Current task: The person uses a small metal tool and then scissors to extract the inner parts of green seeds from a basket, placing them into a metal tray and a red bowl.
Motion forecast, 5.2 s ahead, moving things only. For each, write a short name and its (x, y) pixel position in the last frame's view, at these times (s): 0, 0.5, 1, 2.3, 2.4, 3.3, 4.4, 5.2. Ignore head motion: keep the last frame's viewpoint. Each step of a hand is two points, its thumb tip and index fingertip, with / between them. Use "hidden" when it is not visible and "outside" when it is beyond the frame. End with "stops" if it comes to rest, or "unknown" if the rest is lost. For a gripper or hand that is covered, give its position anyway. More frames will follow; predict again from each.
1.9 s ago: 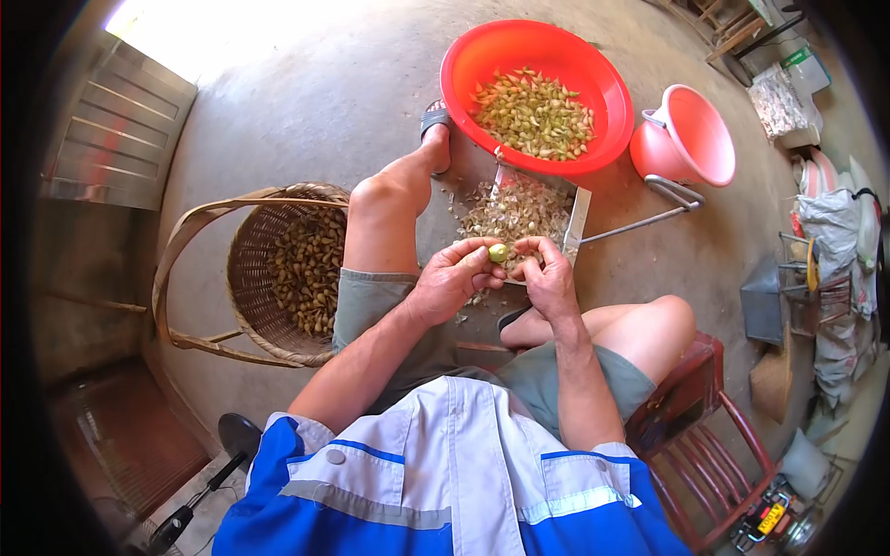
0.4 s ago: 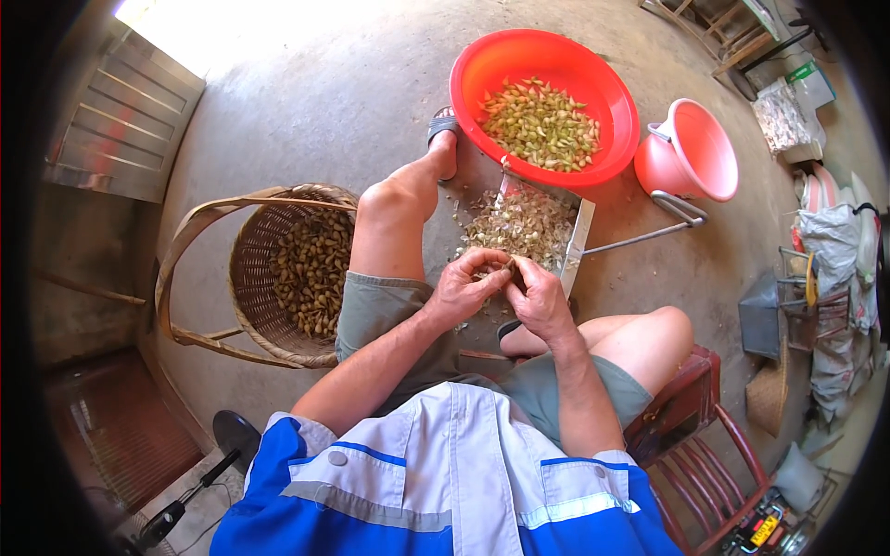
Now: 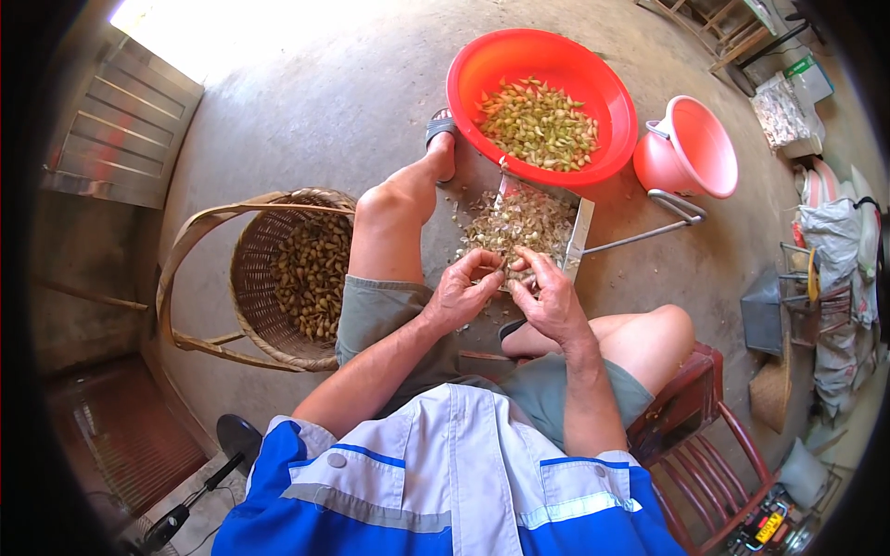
small green seed bulb: hidden hidden hidden hidden hidden hidden (370, 287) (496, 273)
left hand: (502, 278)/(503, 265) (490, 268)/(490, 258) (478, 258)/(480, 253) (356, 308)/(355, 306) (357, 310)/(357, 304) (363, 299)/(362, 289) (376, 297)/(369, 295) (498, 295)/(498, 270)
right hand: (515, 287)/(515, 257) (517, 282)/(522, 283) (505, 273)/(507, 275) (500, 312)/(499, 308) (497, 314)/(497, 310) (491, 314)/(492, 308) (489, 310)/(490, 303) (509, 280)/(503, 266)

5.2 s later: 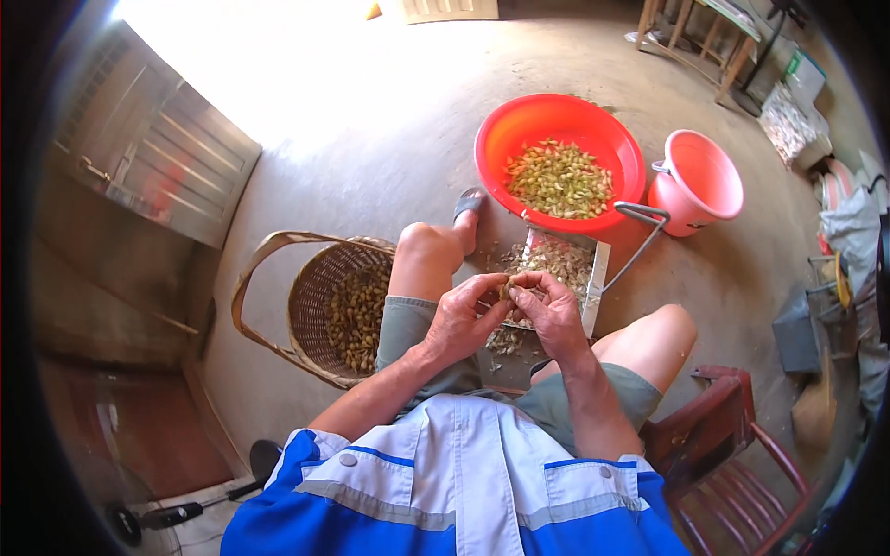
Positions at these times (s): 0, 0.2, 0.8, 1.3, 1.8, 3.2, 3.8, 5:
small green seed bulb: (506, 289) (518, 282) (530, 290) stops
left hand: (509, 307)/(508, 287) (518, 299)/(516, 282) (526, 302)/(527, 286) (527, 306)/(527, 292) stops
right hand: (516, 293)/(513, 284) (528, 288)/(525, 278) (538, 289)/(539, 281) (540, 293)/(538, 286) (543, 294)/(539, 289) (540, 294)/(538, 286) (539, 292)/(538, 285) (538, 300)/(535, 288)

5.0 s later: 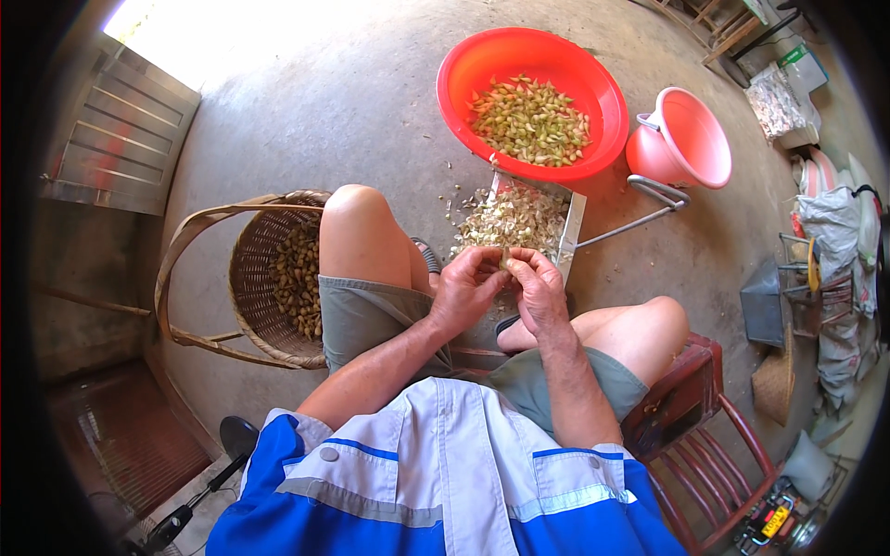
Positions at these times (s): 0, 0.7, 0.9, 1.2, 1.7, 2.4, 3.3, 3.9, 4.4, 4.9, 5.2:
left hand: (506, 275)/(502, 256) (503, 272)/(502, 255) (504, 272)/(503, 254) (502, 268)/(500, 245) (502, 271)/(494, 249) (491, 257)/(494, 243) (493, 259)/(493, 245) (495, 261)/(498, 247) (500, 267)/(503, 241) (507, 278)/(504, 258) (502, 272)/(504, 252)
right hand: (512, 266)/(509, 252) (516, 263)/(512, 253) (515, 263)/(512, 251) (516, 260)/(510, 249) (511, 260)/(511, 262) (516, 260)/(518, 263) (513, 262)/(513, 264) (511, 264)/(513, 268) (530, 256)/(531, 247) (514, 264)/(519, 261) (525, 260)/(528, 262)

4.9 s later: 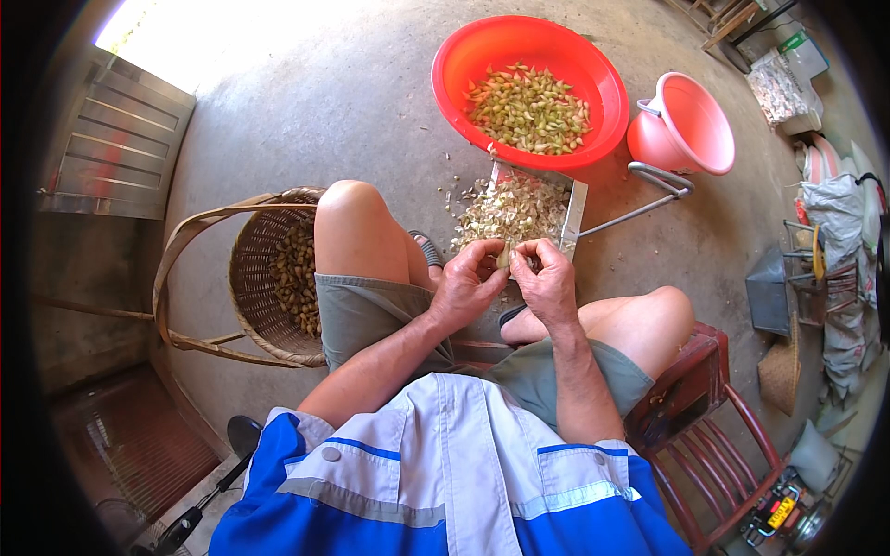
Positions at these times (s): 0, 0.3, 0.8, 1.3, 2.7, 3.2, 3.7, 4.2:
left hand: (507, 270)/(504, 250) (502, 264)/(504, 243) (505, 268)/(507, 248) (496, 260)/(499, 244) (493, 256)/(502, 237) (503, 270)/(506, 246) (499, 267)/(503, 244) (496, 258)/(504, 239)
right hand: (514, 255)/(519, 253) (526, 252)/(529, 253) (513, 254)/(515, 253) (513, 259)/(513, 253) (533, 247)/(532, 242) (513, 254)/(513, 252) (515, 257)/(514, 251) (517, 249)/(514, 249)

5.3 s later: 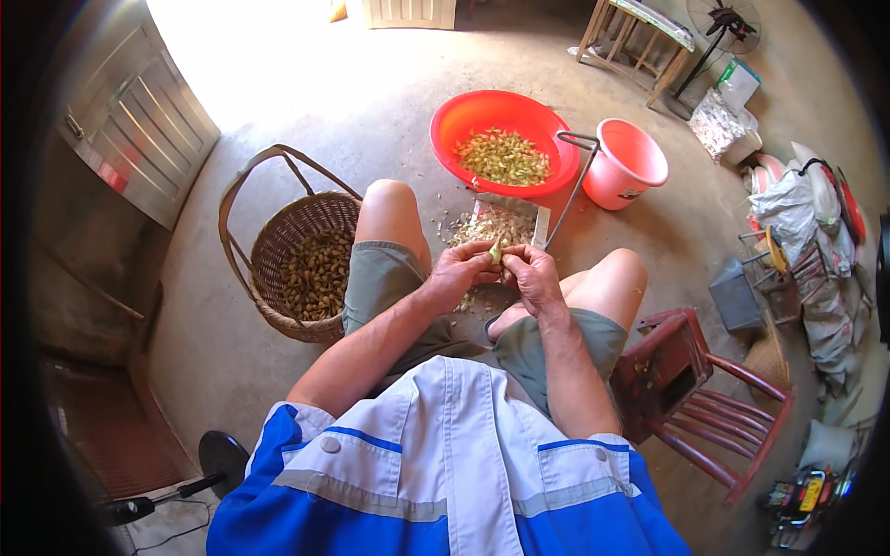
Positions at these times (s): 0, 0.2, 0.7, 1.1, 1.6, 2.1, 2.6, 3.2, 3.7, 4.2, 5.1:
small green seed bulb: (495, 253) (496, 257) (498, 249) (484, 229) (495, 243) (486, 220) (491, 228) (479, 217) (485, 233) (515, 185) hidden
left hand: (489, 253)/(496, 245) (489, 254)/(498, 248) (491, 250)/(497, 250) (479, 222)/(488, 229) (489, 238)/(494, 239) (475, 218)/(479, 217) (484, 228)/(489, 223) (467, 212)/(480, 219) (482, 224)/(481, 239) (368, 162)/(370, 163) (371, 288)/(373, 280)
right hand: (504, 252)/(503, 254) (507, 258)/(506, 258) (506, 247)/(501, 244) (496, 225)/(492, 221) (503, 230)/(498, 231) (497, 236)/(499, 231) (498, 237)/(498, 238) (512, 224)/(508, 232) (479, 241)/(483, 220) (523, 193)/(520, 193) (504, 287)/(506, 289)

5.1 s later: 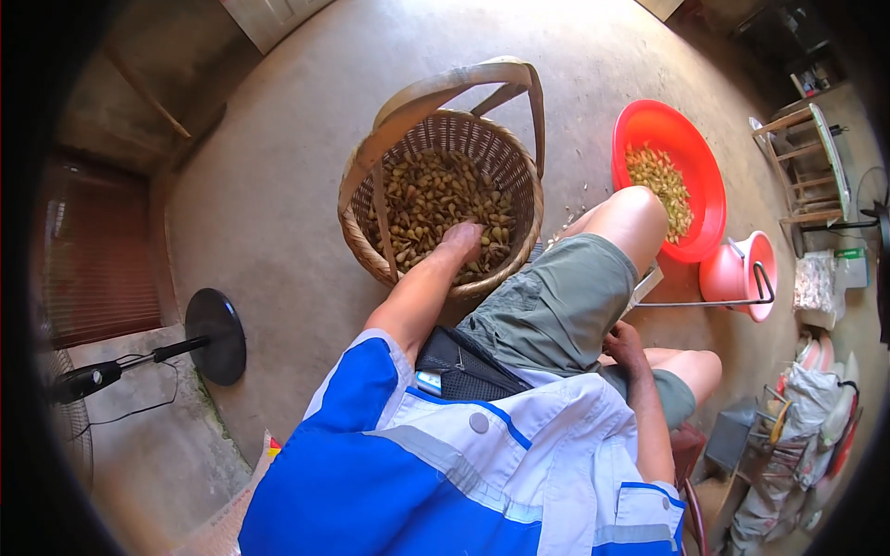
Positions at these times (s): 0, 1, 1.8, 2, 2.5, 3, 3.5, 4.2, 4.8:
small green seed bulb: hidden (514, 205) (646, 301) (641, 305) (638, 305) (642, 306) (633, 301) (626, 293) (626, 294)
left hand: (473, 244)/(478, 234) (509, 206)/(511, 197) (646, 307)/(646, 299) (643, 311)/(645, 302) (639, 312)/(642, 303) (641, 314)/(642, 304) (636, 309)/(635, 298) (625, 301)/(625, 284) (628, 299)/(629, 286)
right hand: (602, 332)/(601, 332) (599, 322)/(600, 317) (658, 307)/(656, 297) (651, 306)/(649, 296) (651, 302)/(647, 295) (652, 301)/(650, 294) (640, 301)/(640, 291) (634, 298)/(636, 294) (635, 302)/(635, 301)

